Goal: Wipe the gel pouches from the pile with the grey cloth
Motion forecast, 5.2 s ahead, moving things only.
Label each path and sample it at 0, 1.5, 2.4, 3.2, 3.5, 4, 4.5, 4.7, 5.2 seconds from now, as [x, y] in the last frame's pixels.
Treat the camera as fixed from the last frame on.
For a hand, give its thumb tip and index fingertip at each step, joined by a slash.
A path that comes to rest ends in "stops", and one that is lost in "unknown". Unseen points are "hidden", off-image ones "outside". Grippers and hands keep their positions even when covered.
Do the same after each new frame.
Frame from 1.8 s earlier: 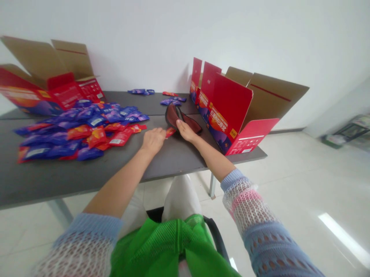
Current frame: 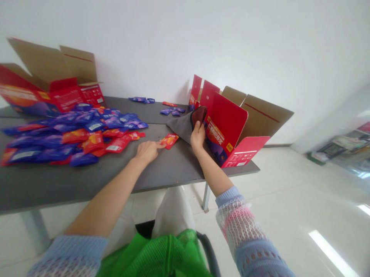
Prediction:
grey cloth with maroon corners: [187, 125] [174, 134] [182, 132] [176, 136] [184, 128] [177, 134] [184, 132] [176, 134] [179, 134]
left hand: [154, 151]/[164, 145] [158, 146]/[158, 147] [161, 147]/[161, 147] [159, 146]/[159, 147] [158, 144]/[158, 147] [159, 148]/[159, 147] [157, 149]/[160, 146] [156, 152]/[160, 147] [170, 147]/[159, 141]
right hand: [198, 122]/[198, 120] [160, 146]/[160, 135] [170, 138]/[169, 133] [183, 126]/[178, 132] [186, 124]/[184, 128] [162, 142]/[162, 133] [169, 138]/[170, 130] [166, 144]/[164, 139] [189, 123]/[185, 126]

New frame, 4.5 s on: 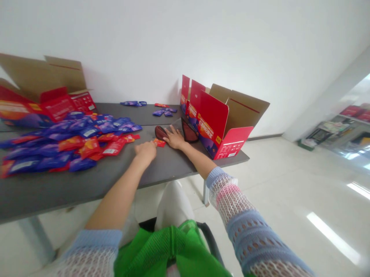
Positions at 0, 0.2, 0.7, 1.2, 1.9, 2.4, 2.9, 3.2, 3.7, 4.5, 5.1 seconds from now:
grey cloth with maroon corners: [177, 130] [170, 133] [172, 133] [177, 128] [176, 128] [177, 128] [178, 128] [177, 130] [178, 136] [171, 139] [168, 137]
red gel pouch: [159, 143] hidden hidden hidden [132, 119] [64, 156] [80, 145] [80, 145] [75, 141] stops
left hand: [153, 148]/[155, 146] [152, 151]/[156, 146] [165, 146]/[154, 141] [169, 141]/[162, 141] [128, 121]/[126, 123] [57, 151]/[62, 146] [84, 147]/[67, 141] [69, 145]/[53, 142] [117, 116]/[119, 114] [162, 110]/[151, 108] [159, 111]/[147, 106]
right hand: [163, 138]/[164, 130] [161, 143]/[159, 139] [180, 121]/[177, 125] [185, 122]/[185, 126] [185, 121]/[185, 124] [187, 121]/[187, 126] [187, 122]/[188, 127] [185, 123]/[187, 128] [167, 137]/[172, 138] [156, 147]/[160, 144] [157, 143]/[162, 142]

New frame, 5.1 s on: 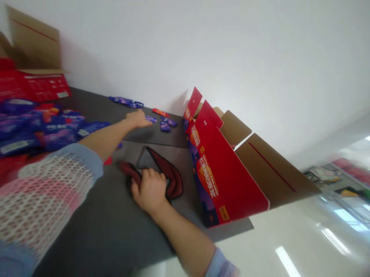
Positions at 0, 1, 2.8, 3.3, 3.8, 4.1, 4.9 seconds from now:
grey cloth with maroon corners: [153, 169] [171, 167] [143, 157] [153, 155] [145, 161] [141, 160] [163, 159]
blue gel pouch: [150, 119] [119, 188] hidden hidden [111, 180] [114, 179] [122, 175]
left hand: [154, 124]/[140, 112] [107, 199]/[112, 181] unknown
right hand: [133, 180]/[142, 176] [167, 161]/[168, 160] [125, 170]/[129, 158] [135, 168]/[138, 157] [125, 175]/[128, 166] [121, 180]/[123, 166] [146, 162]/[150, 158]

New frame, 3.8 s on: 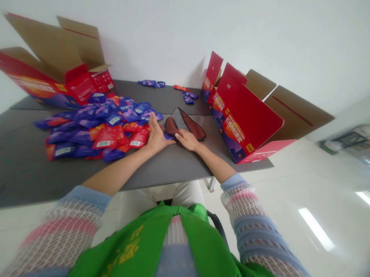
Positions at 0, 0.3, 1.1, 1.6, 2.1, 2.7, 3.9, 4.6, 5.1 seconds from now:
grey cloth with maroon corners: [184, 125] [181, 125] [196, 124] [181, 125] [182, 125] [193, 121] [198, 123] [188, 126] [198, 123]
left hand: [176, 141]/[153, 113] [177, 142]/[154, 113] [176, 143]/[155, 113] [174, 141]/[153, 113] [174, 141]/[155, 116] [173, 141]/[157, 118] [174, 140]/[168, 131] [174, 139]/[167, 136] [173, 139]/[169, 131]
right hand: [175, 135]/[173, 131] [172, 139]/[169, 131] [185, 126]/[185, 125] [171, 140]/[166, 132] [172, 139]/[167, 132] [181, 130]/[180, 123] [184, 130]/[182, 124] [174, 137]/[170, 129] [182, 127]/[183, 122]

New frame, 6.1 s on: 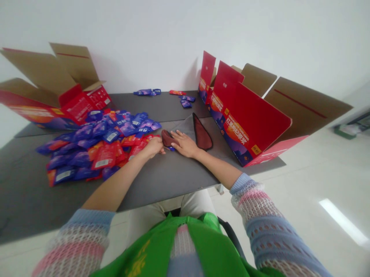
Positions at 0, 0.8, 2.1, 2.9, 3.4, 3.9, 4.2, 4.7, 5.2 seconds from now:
grey cloth with maroon corners: [187, 133] [192, 131] [183, 137] [192, 130] [186, 136] [202, 127] [192, 128] [193, 132] [194, 130]
blue gel pouch: [172, 148] [170, 144] [179, 154] [176, 147] [174, 151] [178, 145] [178, 145] [178, 147] [178, 144]
left hand: [166, 144]/[166, 145] [167, 141]/[168, 144] [165, 150]/[168, 145] [170, 148]/[168, 145] [169, 148]/[166, 143] [168, 147]/[167, 144] [166, 148]/[168, 147] [167, 149]/[168, 147] [180, 151]/[170, 146]
right hand: [171, 143]/[169, 134] [174, 140]/[172, 133] [174, 150]/[169, 150] [177, 134]/[178, 130] [171, 147]/[171, 138] [193, 125]/[192, 119] [189, 125]/[184, 121] [178, 139]/[179, 130] [183, 130]/[180, 125]

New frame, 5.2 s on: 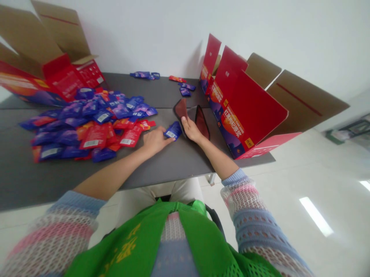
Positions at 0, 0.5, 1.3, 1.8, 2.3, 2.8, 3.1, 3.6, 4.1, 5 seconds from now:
grey cloth with maroon corners: [191, 119] [185, 119] [182, 121] [190, 114] [192, 113] [184, 123] [200, 119] [186, 122] [185, 119] [173, 127]
blue gel pouch: [173, 132] [170, 134] [168, 135] [179, 137] [176, 130] [170, 140] [178, 135] [168, 135] [169, 132] [165, 134]
left hand: [174, 139]/[165, 133] [171, 136]/[163, 138] [163, 133]/[160, 134] [168, 130]/[158, 128] [170, 137]/[167, 133] [166, 136]/[166, 142] [167, 136]/[170, 141] [163, 134]/[165, 137] [165, 134]/[167, 134] [159, 125]/[162, 126]
right hand: [179, 118]/[176, 113] [171, 128]/[169, 121] [171, 128]/[166, 126] [206, 103]/[196, 107] [208, 103]/[199, 106] [168, 132]/[165, 124] [184, 120]/[185, 114] [168, 131]/[164, 126] [197, 105]/[183, 112] [157, 133]/[155, 121]

